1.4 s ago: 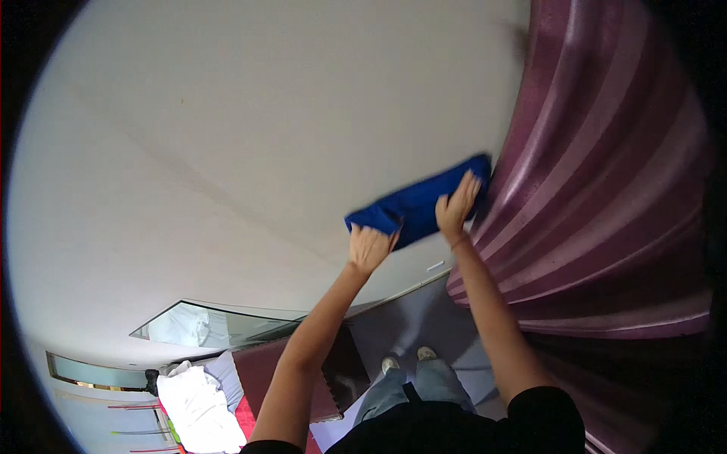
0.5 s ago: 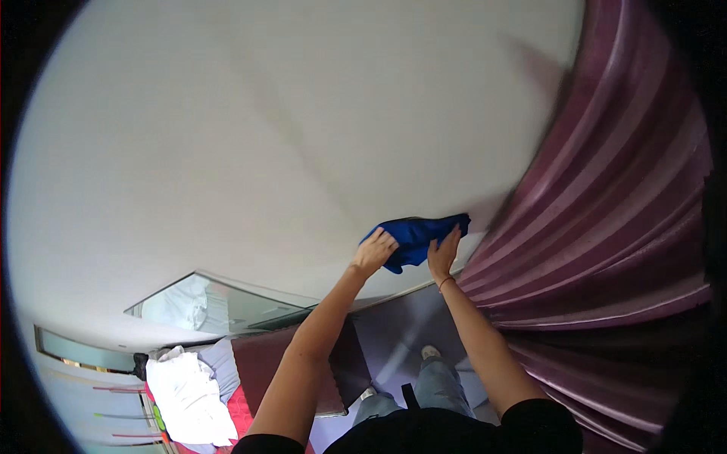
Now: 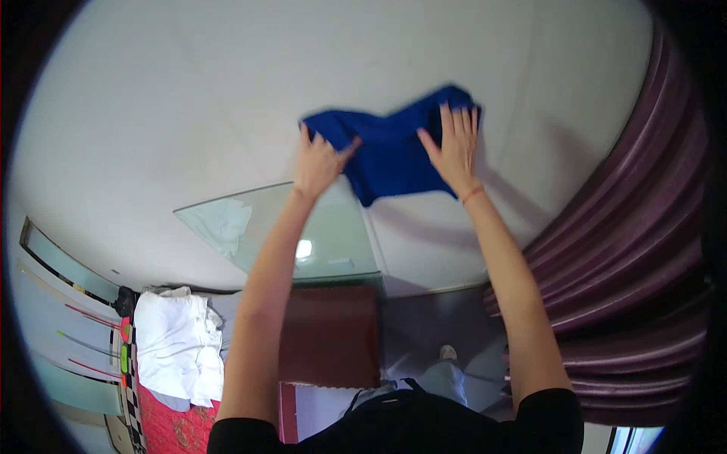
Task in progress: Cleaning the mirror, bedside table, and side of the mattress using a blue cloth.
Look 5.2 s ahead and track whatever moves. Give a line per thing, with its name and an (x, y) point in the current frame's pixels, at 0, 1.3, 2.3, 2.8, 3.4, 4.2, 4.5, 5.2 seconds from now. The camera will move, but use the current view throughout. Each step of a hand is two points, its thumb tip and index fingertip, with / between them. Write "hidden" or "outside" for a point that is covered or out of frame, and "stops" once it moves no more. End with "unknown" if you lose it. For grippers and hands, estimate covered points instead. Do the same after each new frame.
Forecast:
blue cleaning cloth: (394, 150) (246, 80) (231, 215) (344, 202) (284, 220) (274, 239) (347, 221) (354, 256)
left hand: (346, 154)/(356, 137) (223, 64)/(209, 71) (222, 206)/(212, 208) (348, 209)/(339, 184) (282, 221)/(274, 208) (278, 243)/(270, 230) (341, 231)/(334, 228) (347, 267)/(347, 261)
right hand: (420, 128)/(443, 101) (253, 47)/(261, 13) (238, 211)/(228, 202) (365, 202)/(359, 194) (296, 225)/(294, 213) (297, 242)/(285, 236) (369, 230)/(365, 217) (377, 273)/(373, 261)

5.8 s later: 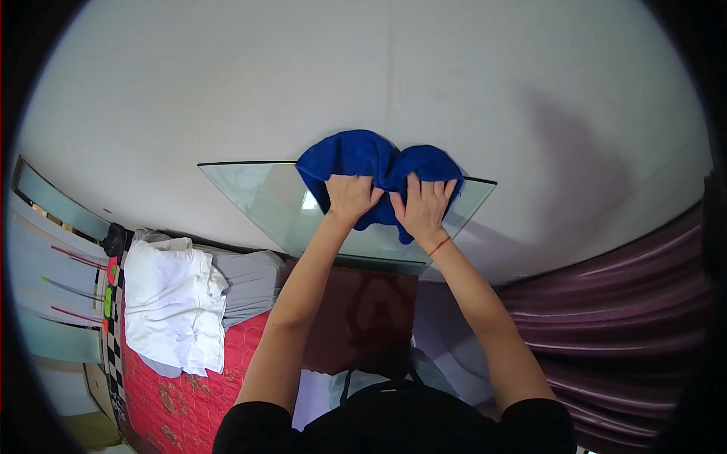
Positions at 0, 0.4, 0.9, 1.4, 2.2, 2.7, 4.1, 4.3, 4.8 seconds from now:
blue cleaning cloth: (383, 179) (373, 249) (335, 184) (318, 243) (279, 214) (323, 251) (388, 300) (382, 345) (370, 356)
left hand: (385, 179)/(373, 152) (364, 263)/(361, 253) (324, 179)/(308, 160) (314, 245)/(310, 252) (286, 208)/(279, 203) (327, 250)/(317, 247) (388, 325)/(384, 313) (378, 374)/(375, 362) (373, 359)/(365, 362)
right hand: (391, 190)/(407, 172) (401, 266)/(395, 257) (352, 194)/(365, 182) (348, 252)/(339, 246) (294, 224)/(286, 217) (346, 264)/(339, 256) (418, 323)/(418, 314) (420, 370)/(421, 358) (378, 357)/(388, 348)

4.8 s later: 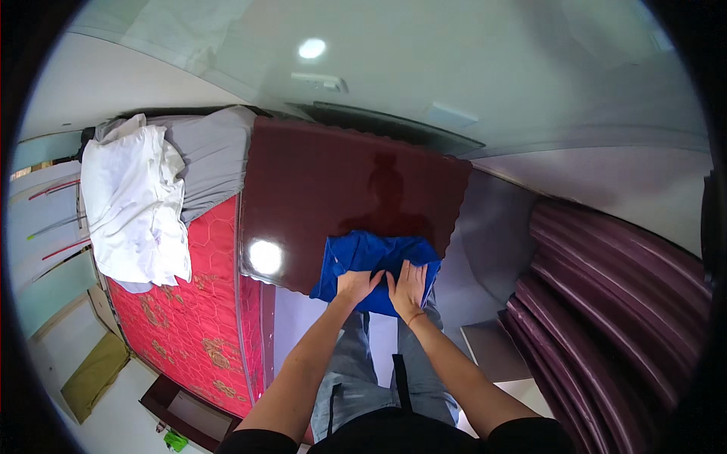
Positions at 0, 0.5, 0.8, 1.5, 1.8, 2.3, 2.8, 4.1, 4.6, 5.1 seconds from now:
blue cleaning cloth: (377, 267) (401, 181) (396, 193) (297, 158) (282, 176) (314, 276) (345, 193) (340, 266) stops
left hand: (381, 271)/(369, 272) (413, 177)/(390, 179) (400, 195)/(383, 197) (298, 141)/(284, 148) (271, 176)/(261, 167) (320, 296)/(309, 285) (351, 199)/(351, 179) (335, 284)/(330, 265) (302, 416)/(303, 408) (280, 413)/(287, 413)
right hand: (390, 272)/(406, 260) (425, 172)/(445, 156) (419, 191)/(439, 177) (302, 144)/(301, 126) (281, 164)/(283, 144) (330, 294)/(334, 282) (378, 197)/(395, 177) (361, 277)/(374, 258) (346, 421)/(346, 410) (339, 424)/(340, 420)

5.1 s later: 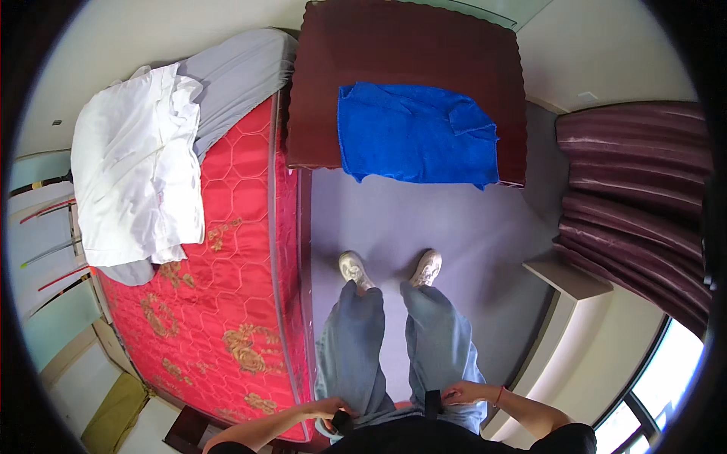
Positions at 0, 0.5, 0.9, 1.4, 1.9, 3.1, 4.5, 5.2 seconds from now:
blue cleaning cloth: (417, 134) (417, 134) (412, 129) (456, 160) (440, 158) (409, 142) (415, 146) (465, 172)
left hand: (353, 413)/(361, 411) (416, 147)/(418, 135) (419, 114)/(409, 82) (463, 174)/(476, 161) (438, 163)/(424, 136) (401, 154)/(403, 147) (416, 149)/(401, 139) (448, 173)/(452, 162)
right hand: (443, 401)/(440, 397) (455, 194)/(452, 185) (451, 139)/(457, 113) (484, 183)/(498, 173) (456, 157)/(469, 146) (423, 155)/(419, 142) (450, 156)/(450, 144) (480, 171)/(488, 164)

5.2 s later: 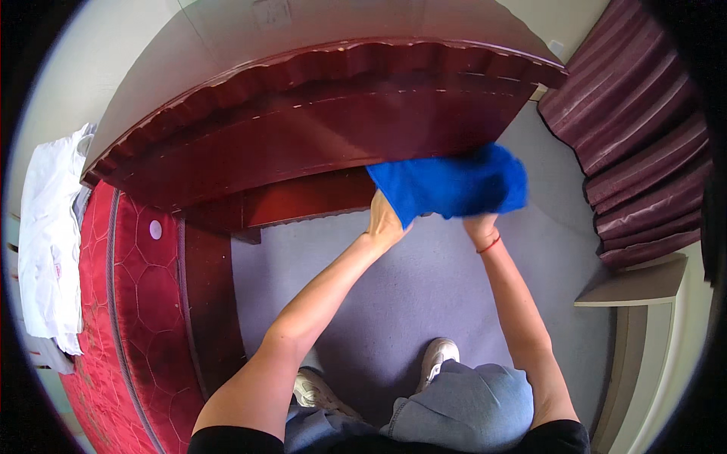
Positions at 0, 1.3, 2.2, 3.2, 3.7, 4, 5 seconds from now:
blue cleaning cloth: (451, 186) (367, 201) (346, 202) (333, 206) (317, 204) (302, 201) hidden
left hand: (422, 195)/(423, 174) (370, 198)/(361, 169) (342, 209)/(333, 189) (293, 168)/(290, 160) (293, 189)/(281, 177) (295, 223)/(276, 209) (265, 159)/(260, 148)
right hand: (474, 169)/(482, 158) (380, 199)/(388, 186) (361, 201)/(359, 189) (323, 169)/(325, 151) (304, 176)/(307, 159) (315, 214)/(305, 189) (375, 190)/(375, 172)

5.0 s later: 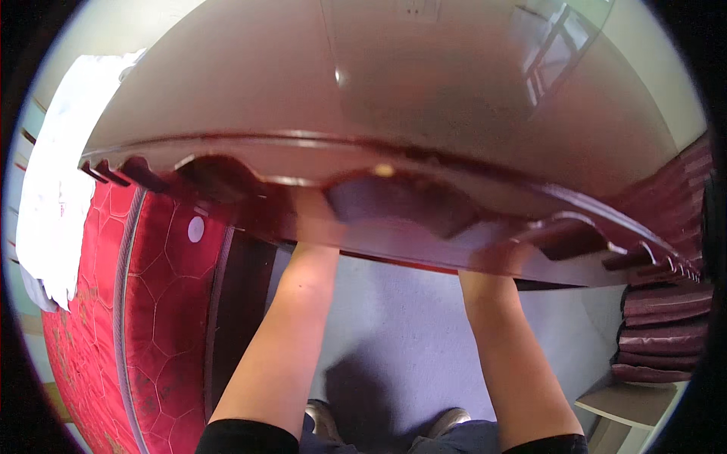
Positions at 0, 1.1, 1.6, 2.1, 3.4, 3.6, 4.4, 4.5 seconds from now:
blue cleaning cloth: hidden (453, 257) (370, 244) (452, 258) (371, 290) (399, 200) (492, 241) (487, 243)
left hand: (356, 164)/(352, 148) (434, 275)/(450, 248) (355, 259)/(353, 221) (452, 277)/(463, 238) (286, 201)/(234, 195) (391, 216)/(366, 182) (474, 259)/(485, 236) (467, 256)/(479, 232)
right hand: (456, 241)/(463, 222) (470, 275)/(487, 249) (383, 262)/(368, 242) (479, 276)/(490, 247) (491, 280)/(509, 306) (420, 238)/(402, 218) (500, 264)/(504, 253) (493, 270)/(501, 255)

